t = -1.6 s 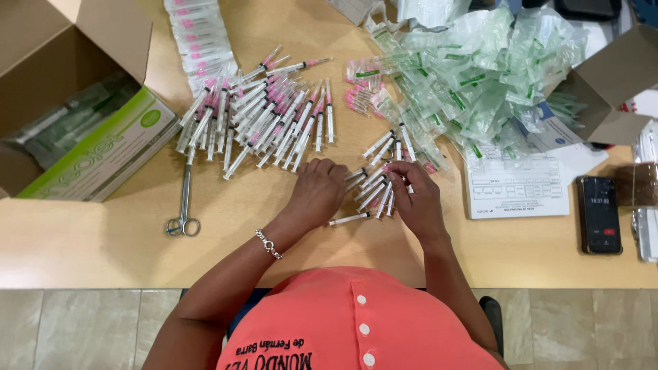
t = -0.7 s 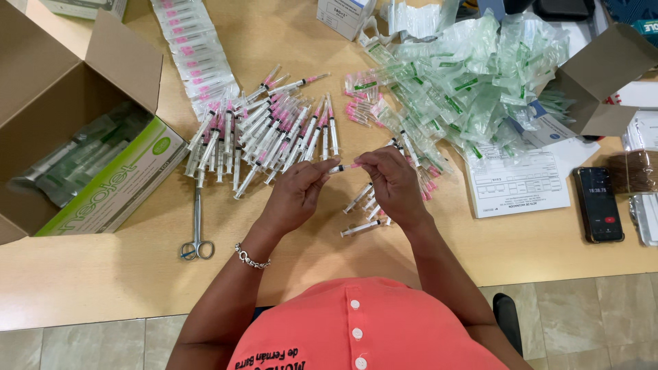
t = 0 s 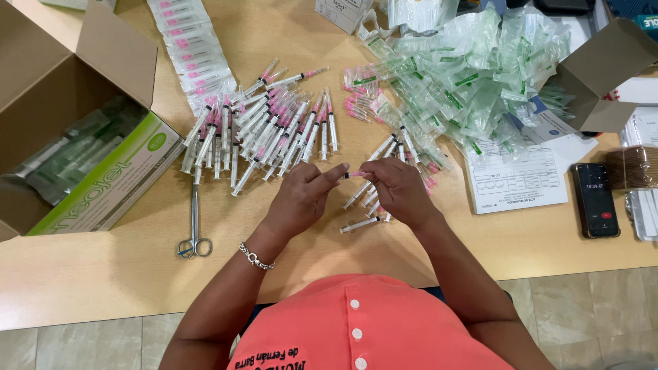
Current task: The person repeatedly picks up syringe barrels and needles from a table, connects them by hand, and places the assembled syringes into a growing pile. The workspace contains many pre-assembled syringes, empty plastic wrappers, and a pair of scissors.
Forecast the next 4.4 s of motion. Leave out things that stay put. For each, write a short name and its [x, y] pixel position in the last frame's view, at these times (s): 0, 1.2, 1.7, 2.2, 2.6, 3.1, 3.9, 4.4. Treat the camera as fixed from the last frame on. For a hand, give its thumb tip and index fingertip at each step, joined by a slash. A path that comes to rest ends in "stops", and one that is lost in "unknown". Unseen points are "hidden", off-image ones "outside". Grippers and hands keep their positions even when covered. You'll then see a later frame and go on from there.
clear plastic syringe: hidden [356, 194] [345, 181] [348, 182] [345, 183] [348, 196] hidden hidden
pink capped needle: hidden [378, 107] [408, 151] [374, 170] [367, 176] [363, 192] hidden hidden
left hand: [332, 181]/[347, 167] [322, 168]/[320, 153] [339, 190]/[340, 179] [345, 181]/[355, 179] [343, 184]/[344, 191] [355, 198]/[356, 185] [344, 189]/[336, 179] [358, 221]/[350, 209]
right hand: [364, 172]/[359, 170] [373, 122]/[378, 112] [416, 154]/[406, 146] [382, 168]/[372, 166] [371, 177]/[366, 175] [362, 185]/[357, 192] [362, 148]/[369, 147] [376, 149]/[379, 144]

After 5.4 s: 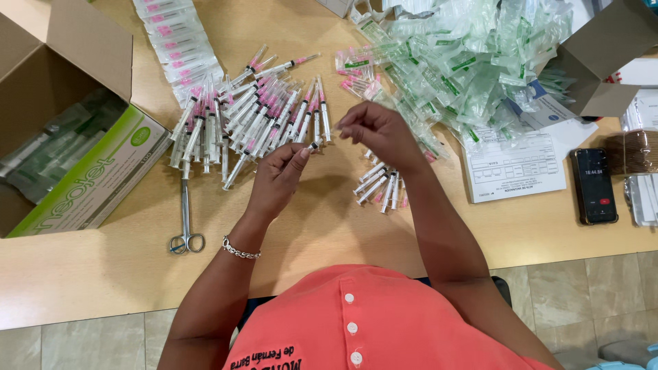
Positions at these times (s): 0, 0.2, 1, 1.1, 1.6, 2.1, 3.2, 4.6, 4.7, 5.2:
clear plastic syringe: [306, 151] [309, 154] [309, 155] [308, 155] [311, 159] [303, 170] hidden hidden hidden hidden
pink capped needle: [340, 129] [335, 141] [367, 103] [348, 126] [331, 149] [327, 159] hidden hidden hidden hidden
clear plastic syringe: hidden hidden hidden hidden hidden hidden [340, 148] [289, 145] [290, 145] [315, 160]
pink capped needle: hidden hidden hidden hidden hidden hidden hidden [325, 131] [324, 130] [340, 151]
left hand: [304, 149]/[311, 153] [307, 152]/[316, 150] [307, 153]/[314, 151] [305, 154]/[312, 150] [310, 157]/[317, 153] [321, 166]/[311, 164] [287, 144]/[263, 118] [288, 146]/[295, 143] [289, 146]/[295, 143] [305, 162]/[315, 175]
right hand: [342, 130]/[342, 120] [339, 140]/[334, 138] [361, 115]/[365, 89] [345, 136]/[344, 129] [338, 142]/[328, 141] [329, 156]/[325, 155] [346, 149]/[348, 141] [332, 128]/[328, 126] [331, 128]/[324, 125] [340, 151]/[335, 152]

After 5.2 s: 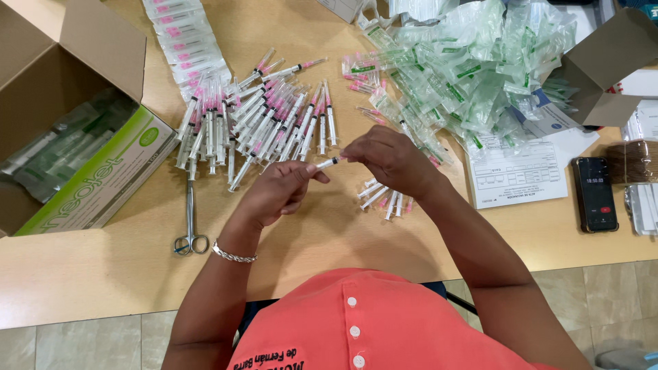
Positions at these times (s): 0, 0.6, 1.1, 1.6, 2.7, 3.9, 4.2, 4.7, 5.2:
clear plastic syringe: [324, 164] [325, 185] hidden hidden hidden hidden hidden hidden hidden
pink capped needle: [349, 156] [348, 177] hidden hidden hidden hidden hidden hidden hidden
clear plastic syringe: hidden hidden hidden [382, 177] [377, 179] [300, 171] [302, 176] stops
pink capped needle: hidden hidden hidden hidden [398, 171] [322, 157] hidden hidden hidden
clear plastic syringe: [411, 138] [411, 138] [411, 138] [411, 138] [411, 138] [406, 129] [410, 134] [426, 144] [412, 168]
pink capped needle: hidden hidden hidden [370, 110] [370, 110] [370, 110] [370, 110] [373, 119] [379, 161]
left hand: [313, 166]/[323, 179] [340, 190]/[323, 178] [244, 130]/[240, 107] [319, 146]/[297, 123] [365, 181]/[377, 173] [294, 179]/[303, 157] [360, 150]/[358, 137] [366, 128]/[366, 122] [374, 162]/[378, 163]
right hand: [349, 156]/[343, 157] [347, 171]/[340, 173] [372, 121]/[376, 117] [428, 128]/[430, 127] [405, 166]/[398, 168] [406, 135]/[413, 128] [406, 139]/[411, 128] [427, 147]/[424, 136] [408, 165]/[405, 157]

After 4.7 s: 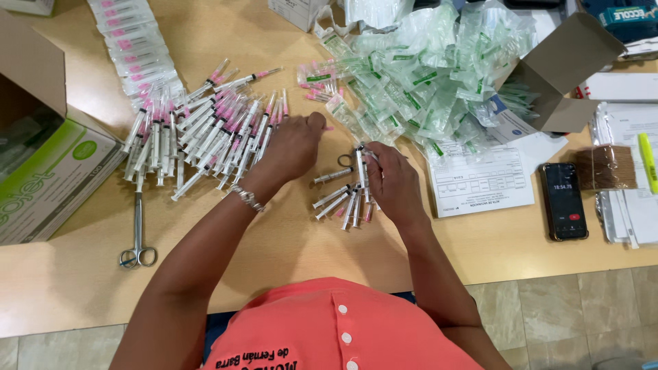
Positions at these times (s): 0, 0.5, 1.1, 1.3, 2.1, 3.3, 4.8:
clear plastic syringe: [370, 154] [346, 180] [337, 186] [335, 189] [310, 155] hidden hidden
pink capped needle: [324, 128] [315, 173] [312, 188] [312, 190] [298, 132] hidden hidden
clear plastic syringe: hidden hidden hidden hidden hidden [331, 189] [287, 219]
left hand: [317, 137]/[317, 132] [310, 174]/[316, 174] [311, 187]/[314, 193] [311, 190]/[312, 195] [273, 181]/[268, 156] [327, 197]/[318, 182] [267, 216]/[280, 218]
right hand: [370, 157]/[367, 146] [343, 177]/[340, 169] [340, 187]/[332, 179] [338, 190]/[328, 180] [313, 164]/[304, 153] [315, 102]/[321, 98] [300, 212]/[295, 207]

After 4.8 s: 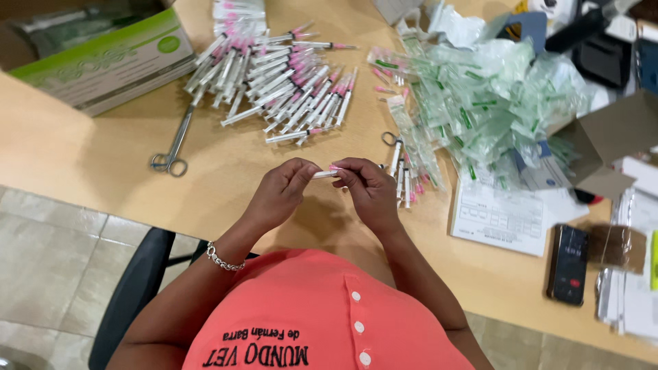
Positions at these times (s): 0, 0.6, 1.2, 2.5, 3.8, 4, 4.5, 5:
clear plastic syringe: [326, 175] [315, 186] [313, 177] hidden hidden hidden hidden hidden
clear plastic syringe: hidden hidden hidden [365, 171] [387, 169] [390, 172] [365, 184] [359, 185]
pink capped needle: hidden hidden hidden hidden [412, 166] [409, 172] [393, 188] [390, 193]
left hand: [309, 165]/[318, 173] [300, 178]/[310, 185] [309, 176]/[311, 180] [341, 162]/[344, 147] [367, 165]/[380, 166] [370, 164]/[385, 165] [352, 177]/[356, 184] [368, 186]/[356, 179]
right hand: [342, 172]/[338, 166] [347, 178]/[341, 176] [349, 177]/[343, 170] [399, 137]/[403, 137] [434, 163]/[435, 160] [431, 171]/[433, 168] [396, 190]/[399, 178] [391, 191]/[389, 186]

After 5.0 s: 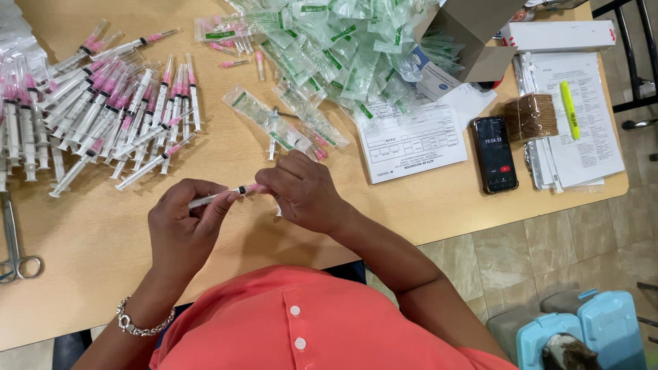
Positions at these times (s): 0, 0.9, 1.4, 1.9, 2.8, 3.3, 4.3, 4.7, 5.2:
clear plastic syringe: [256, 184] [256, 184] [256, 184] [256, 187] [249, 171] [219, 188] [181, 204] [193, 223] hidden
pink capped needle: hidden hidden hidden hidden [272, 76] [234, 176] [201, 192] [210, 213] hidden
left hand: [236, 190]/[221, 188] [80, 139]/[81, 111] [242, 183]/[237, 159] [245, 180]/[241, 167] [237, 180]/[237, 178] [205, 198]/[208, 200] [160, 210]/[170, 211] [192, 228]/[183, 214] [115, 147]/[122, 125]
right hand: [257, 185]/[255, 180] [272, 126]/[270, 118] [248, 66]/[245, 43] [243, 64]/[242, 47] [281, 93]/[269, 67] [240, 171]/[231, 169] [206, 187]/[196, 183] [210, 206]/[206, 208] [205, 142]/[202, 134]

